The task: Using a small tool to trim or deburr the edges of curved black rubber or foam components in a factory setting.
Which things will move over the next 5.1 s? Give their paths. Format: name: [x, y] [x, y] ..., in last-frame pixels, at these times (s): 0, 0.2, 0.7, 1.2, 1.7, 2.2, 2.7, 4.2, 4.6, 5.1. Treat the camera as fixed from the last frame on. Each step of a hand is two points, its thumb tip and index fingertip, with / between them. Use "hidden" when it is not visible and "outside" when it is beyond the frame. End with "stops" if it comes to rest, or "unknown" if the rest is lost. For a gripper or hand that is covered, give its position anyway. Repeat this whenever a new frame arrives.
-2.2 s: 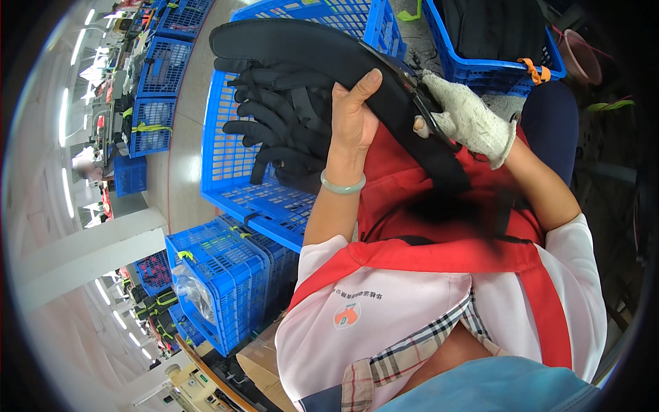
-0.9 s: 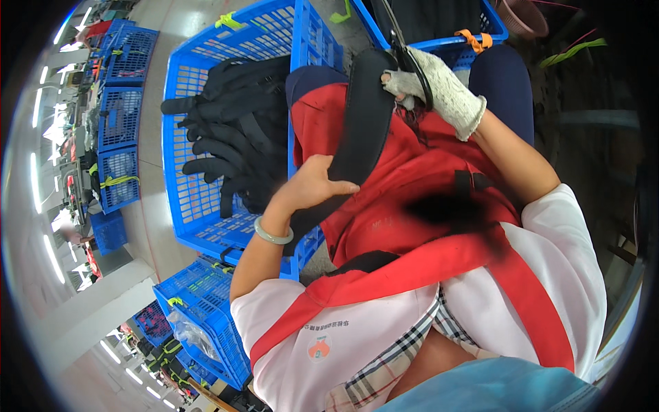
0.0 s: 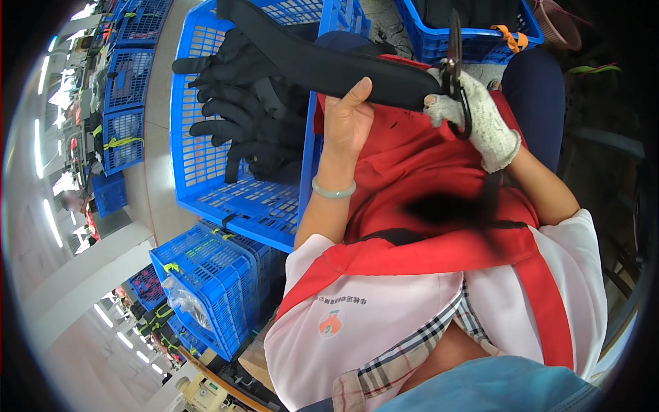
black-handled metal scissors: [454, 70] [454, 69] [432, 95] [427, 111] [423, 108] [416, 106] [411, 105] [414, 106] [416, 105] [410, 99]
curved black padded strap: [321, 69] [312, 71] [306, 76] [305, 76] [310, 76] [313, 79] [314, 83] [318, 86] [321, 87] [326, 84]
left hand: [368, 82]/[357, 59] [363, 87]/[351, 64] [361, 98]/[343, 73] [366, 103]/[348, 79] [366, 101]/[349, 77] [353, 99]/[338, 78] [359, 102]/[344, 82] [358, 101]/[343, 83] [358, 101]/[345, 82] [367, 100]/[352, 78]
right hand: [429, 98]/[428, 84] [428, 94]/[429, 82] [431, 138]/[437, 97] [436, 157]/[440, 118] [429, 131]/[434, 116] [421, 144]/[430, 110] [418, 152]/[418, 102] [422, 146]/[425, 105] [423, 132]/[424, 103] [420, 117]/[420, 92]

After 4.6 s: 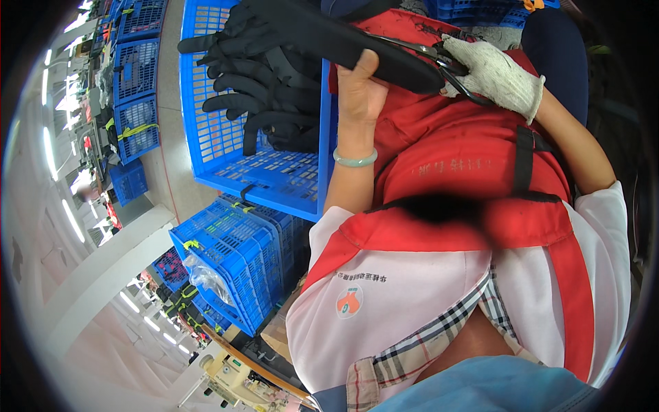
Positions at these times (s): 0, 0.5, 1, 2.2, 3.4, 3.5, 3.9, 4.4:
black-handled metal scissors: [437, 57] [429, 51] [428, 48] [447, 60] [434, 51] [439, 50] [426, 48] outside
curved black padded strap: [332, 39] [337, 37] [346, 34] [343, 27] [365, 57] [367, 54] [367, 55] [397, 37]
left hand: [374, 52]/[357, 33] [382, 50]/[365, 30] [370, 39]/[360, 24] [390, 54]/[380, 39] [385, 63]/[359, 38] [386, 64]/[361, 39] [378, 54]/[357, 35] [427, 35]/[428, 24]
right hand: [446, 84]/[445, 55] [442, 70]/[439, 44] [441, 67]/[439, 39] [443, 79]/[441, 56] [465, 71]/[444, 36] [465, 72]/[447, 34] [452, 64]/[437, 43] [456, 6]/[450, 10]

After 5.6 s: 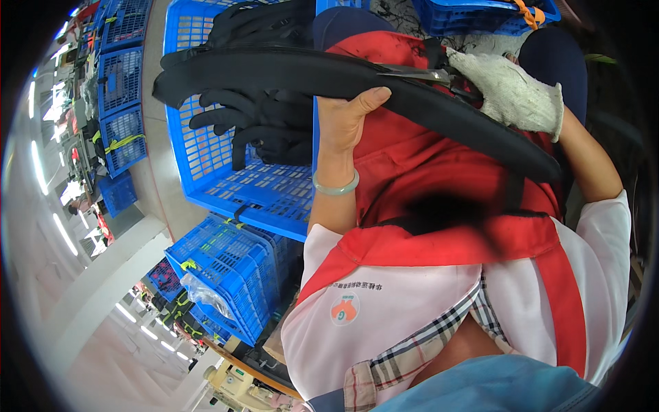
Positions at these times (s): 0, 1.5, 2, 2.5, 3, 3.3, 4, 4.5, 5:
black-handled metal scissors: [441, 76] [435, 81] [482, 45] outside outside outside outside outside outside
curved black padded strap: [355, 80] [367, 84] [391, 41] outside outside stops
left hand: [387, 94]/[366, 69] [381, 92]/[364, 69] [423, 55]/[413, 34] [475, 121]/[485, 107] [445, 102]/[453, 89] [291, 94]/[290, 88] [299, 125]/[299, 128] [310, 126]/[315, 130] [297, 115]/[301, 115]
right hand: [468, 98]/[444, 52] [453, 94]/[443, 71] [457, 44]/[451, 45] unknown

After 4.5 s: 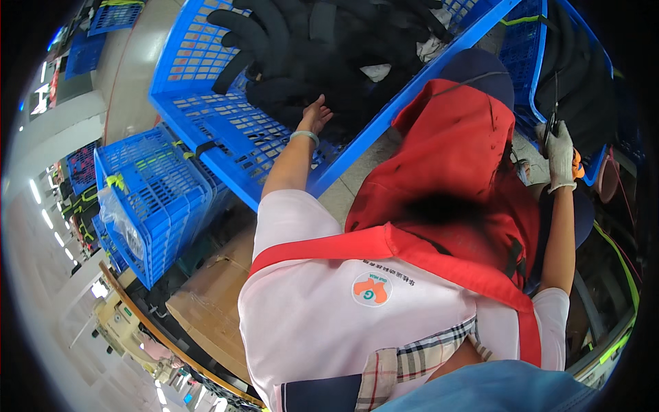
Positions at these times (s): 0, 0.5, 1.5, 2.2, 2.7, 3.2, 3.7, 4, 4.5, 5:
black-handled metal scissors: [554, 115] [531, 103] [519, 113] [529, 103] [497, 163] [513, 168] [511, 152] [508, 149] [511, 155] [523, 157]
curved black padded strap: hidden hidden [317, 48] [391, 69] [483, 95] [487, 97] [509, 103] [518, 109] [520, 114] [524, 120]
left hand: [326, 97]/[324, 102] [321, 78]/[322, 80] [328, 58]/[314, 35] [382, 65]/[384, 46] [442, 78]/[469, 72] [495, 87]/[499, 69] [518, 109]/[521, 89] [527, 121]/[531, 103] [527, 129]/[532, 108] [532, 132]/[538, 110]
right hand: [541, 127]/[541, 130] [527, 114]/[531, 116] [514, 124]/[518, 119] [534, 115]/[506, 116] [490, 192]/[501, 173] [492, 197]/[504, 169] [502, 179]/[499, 162] [497, 179]/[497, 165] [493, 190]/[496, 172] [504, 190]/[501, 179]

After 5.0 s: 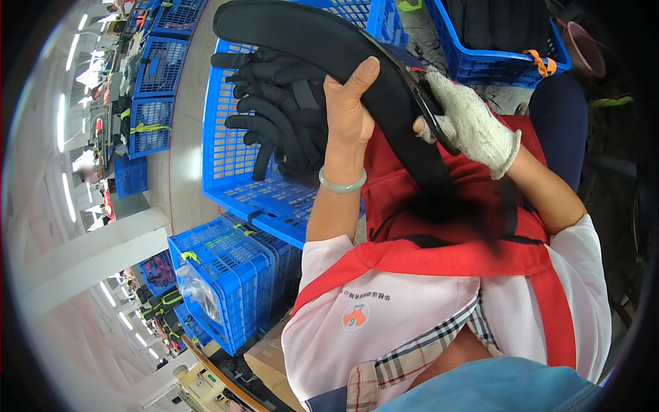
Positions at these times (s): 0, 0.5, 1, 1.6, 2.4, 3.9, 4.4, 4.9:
black-handled metal scissors: [412, 80] [418, 63] [434, 58] [451, 58] [506, 61] [464, 123] [453, 130] [456, 124]
curved black padded strap: [360, 62] [364, 39] [389, 44] [383, 47] [415, 116] [350, 90] [356, 92] [360, 94]
left hand: [371, 62]/[364, 48] [377, 39]/[373, 24] [404, 40]/[398, 26] [387, 37]/[387, 24] [436, 162]/[439, 163] [403, 118]/[392, 92] [411, 123]/[394, 93] [413, 125]/[395, 93]
right hand: [415, 112]/[421, 110] [419, 96]/[417, 95] [430, 75]/[423, 81] [445, 58]/[435, 68] [478, 73]/[472, 52] [468, 167]/[471, 131] [455, 164]/[459, 139] [457, 167]/[460, 123]

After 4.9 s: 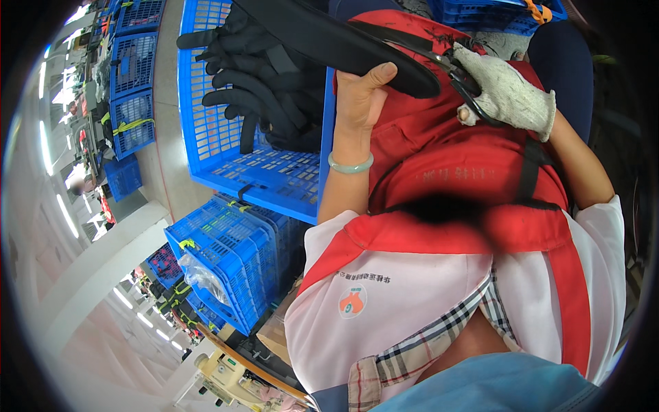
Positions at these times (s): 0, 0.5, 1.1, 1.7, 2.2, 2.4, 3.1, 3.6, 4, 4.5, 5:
black-handled metal scissors: [449, 67] [441, 71] [431, 64] [427, 59] [453, 22] [421, 54] [445, 59] [436, 57] [438, 53] [434, 50] [430, 51]
curved black padded strap: [332, 43] [331, 41] [339, 45] [341, 38] [336, 21] [347, 13] [372, 57] [375, 55] [379, 56] stops
left hand: [398, 71]/[373, 38] [370, 59]/[357, 37] [388, 60]/[374, 38] [378, 49]/[369, 33] [396, 58]/[385, 39] [386, 55]/[386, 40] [376, 56]/[360, 37] [387, 60]/[367, 39] [385, 54]/[368, 33] [375, 43]/[364, 28] [378, 45]/[366, 30]
right hand: [456, 115]/[453, 66] [449, 97]/[453, 80] [442, 92]/[443, 63] [431, 78]/[432, 58] [441, 48]/[442, 29] [441, 72]/[437, 45] [470, 84]/[454, 47] [453, 75]/[443, 61] [456, 50]/[450, 69] [451, 70]/[444, 47] [447, 69]/[438, 47]

